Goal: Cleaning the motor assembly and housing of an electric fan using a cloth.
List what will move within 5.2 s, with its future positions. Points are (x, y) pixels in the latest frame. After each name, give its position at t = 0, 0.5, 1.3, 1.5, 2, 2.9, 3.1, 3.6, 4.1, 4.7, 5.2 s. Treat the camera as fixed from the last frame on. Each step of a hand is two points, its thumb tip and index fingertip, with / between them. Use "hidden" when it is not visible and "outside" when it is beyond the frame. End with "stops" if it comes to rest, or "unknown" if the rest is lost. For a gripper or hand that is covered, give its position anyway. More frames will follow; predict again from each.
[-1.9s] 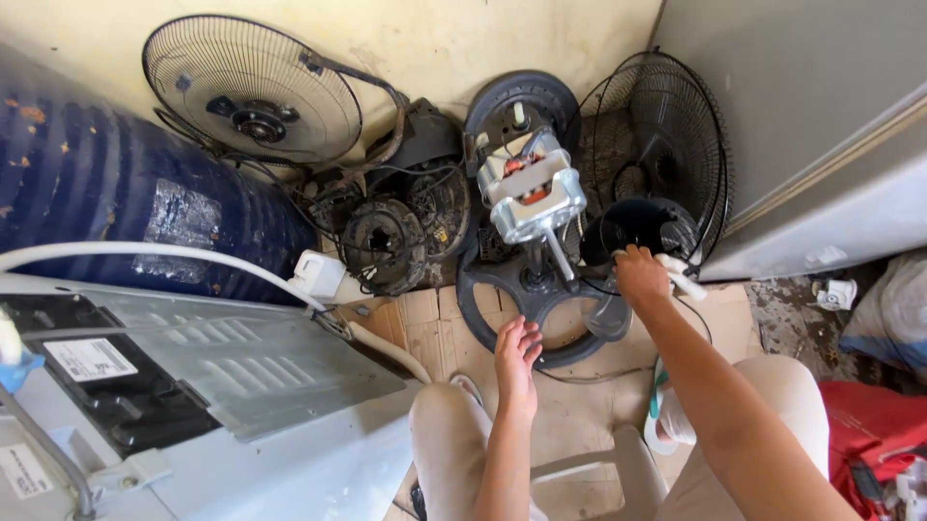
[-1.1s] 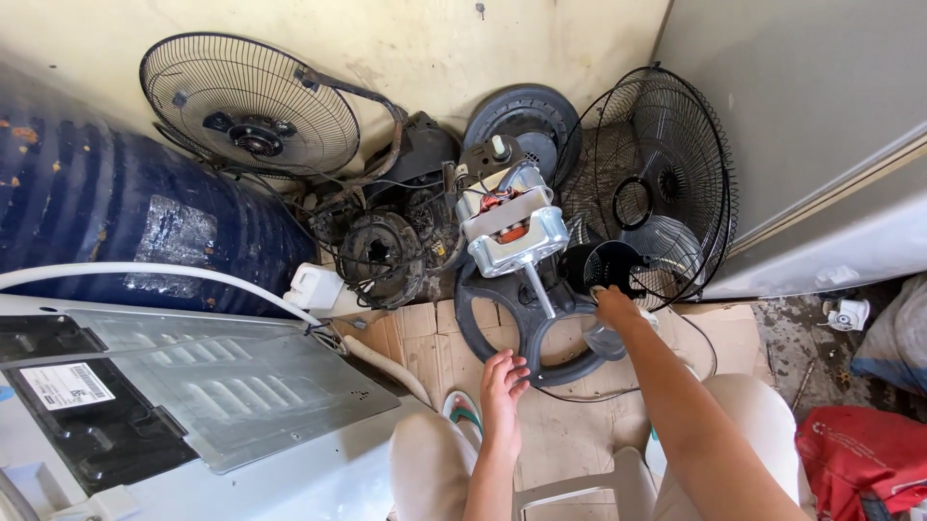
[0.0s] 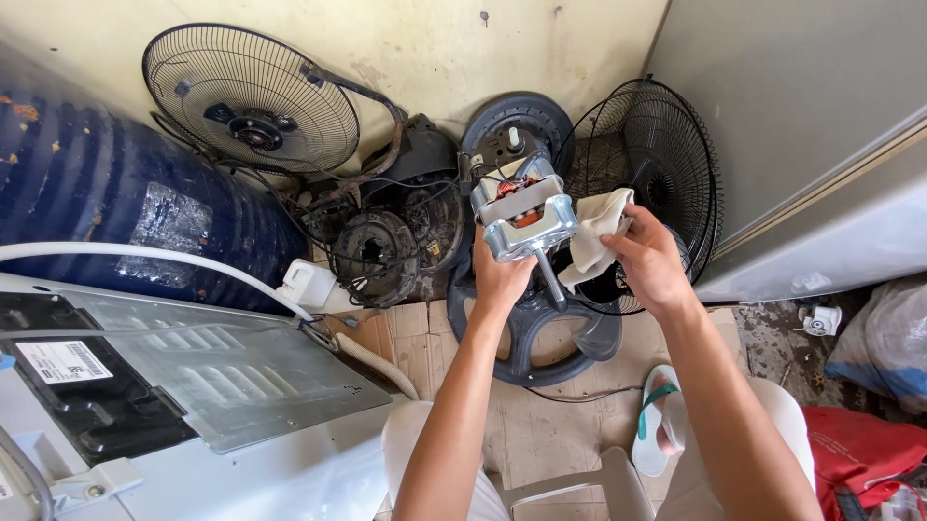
stand fan with exposed silver motor: (523, 210) (539, 192) (548, 197) (549, 199) (555, 220) (554, 214) (559, 218) (558, 222) (554, 222) (558, 228) (528, 272)
white cleaning cloth: (595, 234) (574, 267) (551, 266) (537, 281) (603, 250) (607, 227) (639, 197) (589, 205) (581, 205) (616, 219) (579, 262)
left hand: (541, 243)/(510, 210) (530, 274)/(488, 236) (551, 253)/(537, 222) (545, 251)/(539, 231) (563, 261)/(533, 244) (549, 256)/(518, 214) (568, 269)/(521, 217) (567, 266)/(522, 217) (563, 265)/(523, 215) (560, 274)/(527, 220) (560, 299)/(509, 246)
right hand: (601, 243)/(606, 204) (578, 262)/(575, 233) (544, 271)/(531, 251) (542, 279)/(529, 262) (596, 266)/(606, 216) (606, 250)/(599, 203) (650, 217)/(646, 189) (596, 217)/(597, 221) (602, 233)/(583, 209) (625, 219)/(617, 202) (573, 283)/(560, 263)

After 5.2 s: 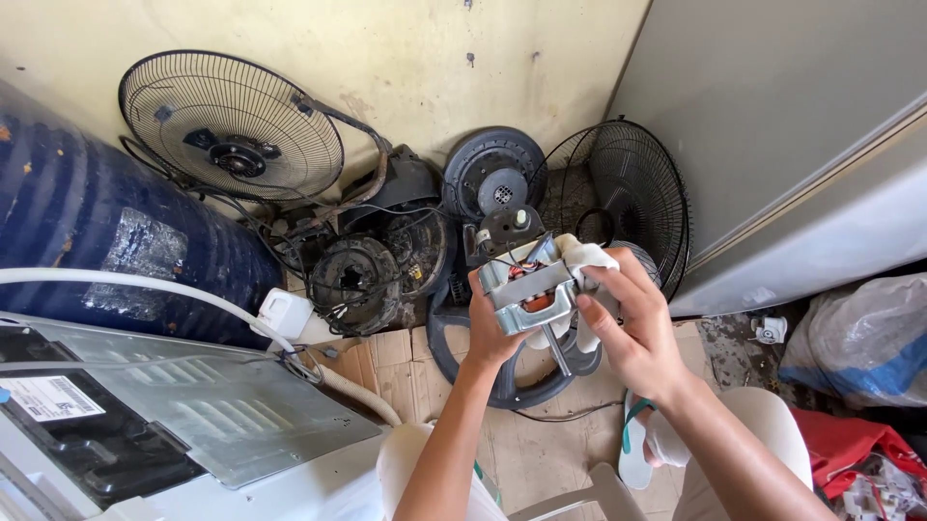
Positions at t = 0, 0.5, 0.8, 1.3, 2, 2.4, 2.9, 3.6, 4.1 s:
stand fan with exposed silver motor: (529, 287) (554, 328) (550, 341) (551, 349) (549, 332) (553, 343) (558, 332) (559, 326) (547, 332)
white cleaning cloth: (587, 275) (613, 281) (525, 263) (501, 291) (508, 265) (497, 285) (499, 272) (518, 253) (494, 259)
left hand: (556, 313)/(504, 262) (559, 334)/(527, 276) (557, 344)/(517, 283) (547, 349)/(537, 318) (553, 333)/(528, 290) (553, 331)/(535, 297) (549, 331)/(527, 298) (553, 328)/(528, 289) (550, 324)/(526, 290)
right hand: (582, 295)/(568, 276) (618, 269)/(595, 269) (552, 292)/(531, 286) (533, 319)/(525, 318) (532, 273)/(515, 294) (513, 310)/(518, 307) (507, 286)/(527, 304) (524, 245)/(531, 280) (532, 298)/(524, 281)

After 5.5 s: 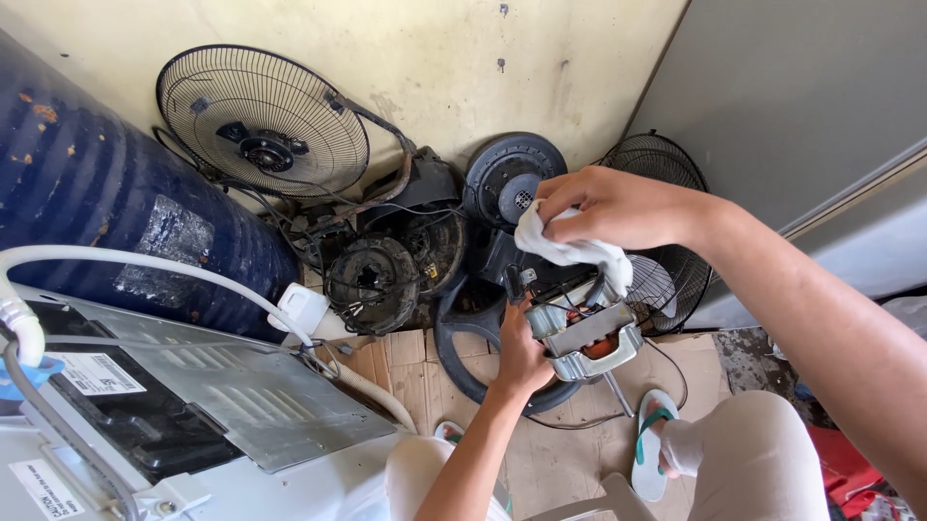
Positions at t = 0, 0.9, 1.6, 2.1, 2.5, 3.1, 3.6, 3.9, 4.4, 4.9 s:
stand fan with exposed silver motor: (585, 329) (581, 326) (573, 326) (581, 322) (579, 325) (577, 331) (575, 314) (569, 309) (580, 309) (580, 305)
white cleaning cloth: (568, 246) (614, 230) (587, 269) (606, 259) (603, 259) (588, 257) (563, 211) (492, 273) (497, 267) (489, 268)
left hand: (580, 331)/(553, 288) (577, 334)/(551, 283) (579, 334)/(546, 284) (578, 330)/(549, 287) (577, 330)/(553, 289) (586, 335)/(556, 290) (572, 323)/(545, 276) (574, 321)/(552, 286) (579, 314)/(552, 281) (576, 313)/(551, 281)
right hand: (559, 228)/(541, 250) (616, 236)/(595, 216) (587, 259)/(553, 244) (593, 252)/(555, 241) (584, 247)/(555, 243) (555, 238)/(531, 237) (558, 196)/(528, 206) (509, 272)/(488, 271) (505, 257)/(504, 268) (510, 258)/(512, 271)

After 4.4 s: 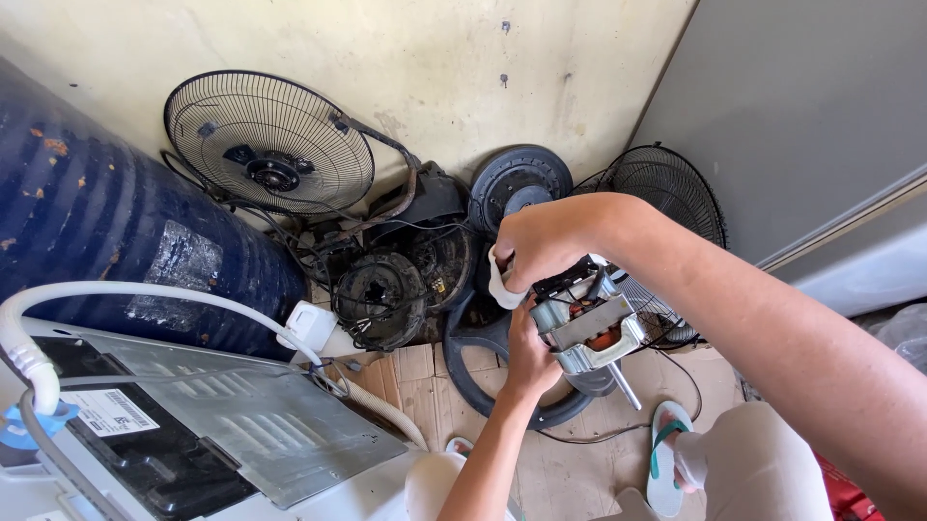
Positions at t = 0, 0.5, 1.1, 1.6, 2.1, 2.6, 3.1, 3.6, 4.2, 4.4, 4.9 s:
stand fan with exposed silver motor: (588, 321) (588, 317) (565, 321) (548, 310) (548, 309) (541, 307) (543, 285) (542, 255) (565, 268) (563, 257) (566, 257)
white cleaning cloth: (504, 282) (496, 284) (574, 222) (584, 259) (598, 279) (568, 266) (565, 253) (590, 266) (601, 272) (596, 260) (606, 271)
left hand: (587, 327)/(559, 294) (584, 326)/(558, 294) (586, 323)/(546, 279) (566, 320)/(542, 287) (570, 316)/(537, 279) (576, 319)/(542, 282) (572, 318)/(539, 278) (570, 300)/(516, 255) (596, 305)/(520, 251) (577, 294)/(517, 245) (589, 283)/(525, 228)
right hand: (512, 273)/(511, 283) (517, 274)/(519, 286) (496, 255)/(504, 260) (572, 253)/(559, 264) (593, 291)/(592, 289) (595, 293)/(582, 267) (605, 278)/(583, 253) (592, 247)/(581, 237) (613, 236)/(587, 223) (609, 228)/(588, 216) (602, 246)/(584, 232)

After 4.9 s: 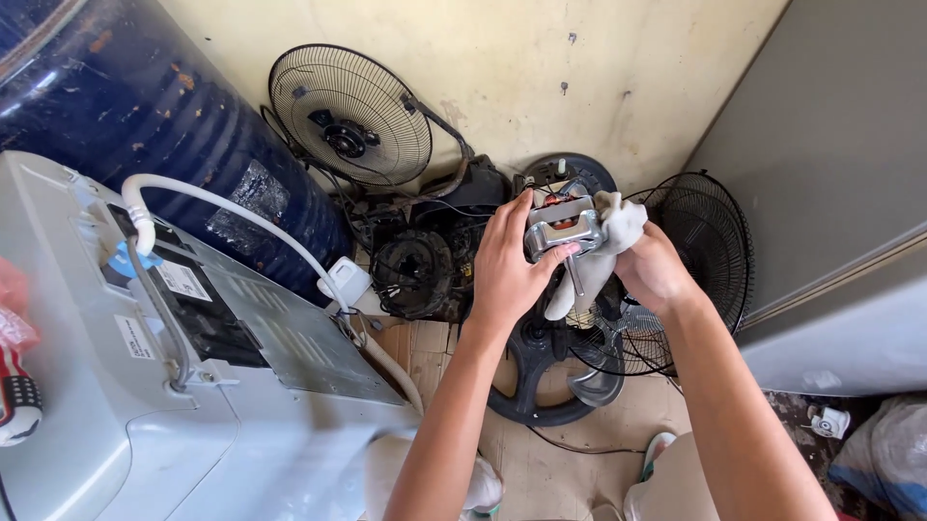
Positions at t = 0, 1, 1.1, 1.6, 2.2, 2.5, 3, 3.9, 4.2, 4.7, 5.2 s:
stand fan with exposed silver motor: (562, 221) (566, 215) (564, 216) (561, 213) (565, 212) (570, 211) (567, 210) (566, 190) (558, 190) stops
white cleaning cloth: (603, 249) (604, 232) (599, 221) (596, 202) (596, 207) (620, 234) (603, 245) (554, 255) (548, 251) (546, 247) (574, 262)
left hand: (579, 247)/(532, 191) (555, 250)/(536, 190) (557, 250)/(537, 190) (557, 247)/(536, 191) (557, 246)/(536, 191) (556, 245)/(538, 188) (569, 238)/(551, 185) (581, 204)/(589, 167) (572, 204)/(579, 167) (574, 188)/(580, 153) (568, 194)/(577, 157)
right hand: (601, 223)/(591, 213) (593, 242)/(606, 217) (590, 237)/(610, 217) (575, 228)/(613, 205) (587, 237)/(614, 214) (621, 235)/(614, 219) (594, 244)/(597, 241) (546, 255)/(553, 264) (538, 267)/(547, 264) (544, 269)/(553, 263) (560, 261)/(569, 256)

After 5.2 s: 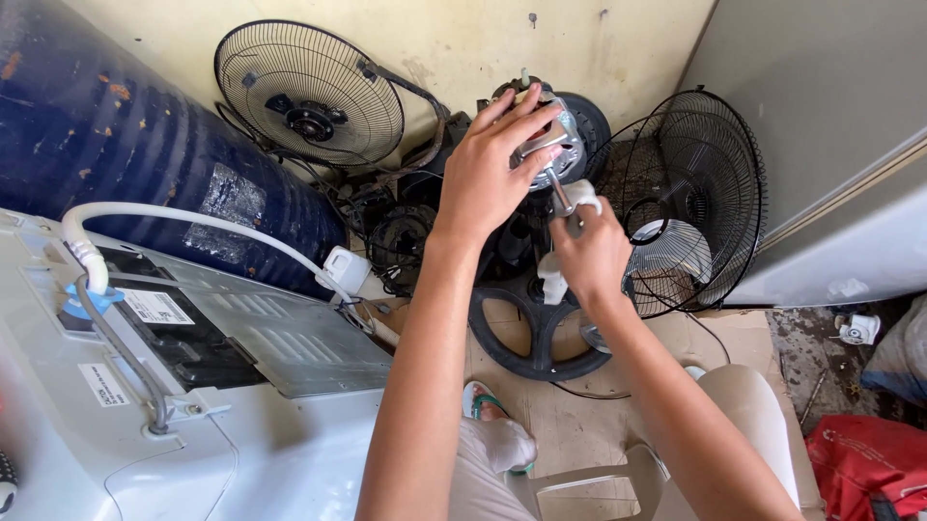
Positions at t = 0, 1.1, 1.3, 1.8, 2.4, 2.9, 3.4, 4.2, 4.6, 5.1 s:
stand fan with exposed silver motor: (542, 143) (523, 138) (524, 140) (529, 142) (539, 168) (551, 169) (548, 175) (554, 202) (582, 234) (590, 231)
white cleaning cloth: (571, 224) (567, 246) (577, 264) (565, 236) (585, 201) (615, 170) (613, 184) (596, 164) (608, 169) (616, 168)
left hand: (554, 152)/(557, 109) (532, 155)/(542, 106) (531, 157)/(540, 107) (536, 161)/(545, 115) (550, 184)/(559, 141) (518, 181)/(564, 139) (550, 197)/(510, 148) (571, 234)/(519, 194) (596, 273)/(538, 238) (557, 260)/(550, 237)
right hand: (556, 226)/(565, 218) (555, 228)/(558, 202) (547, 201)/(554, 188) (558, 245)/(563, 231) (567, 219)/(565, 194) (591, 211)/(583, 155) (608, 208)/(595, 182) (606, 182)/(583, 165) (624, 198)/(600, 181) (629, 198)/(604, 163)

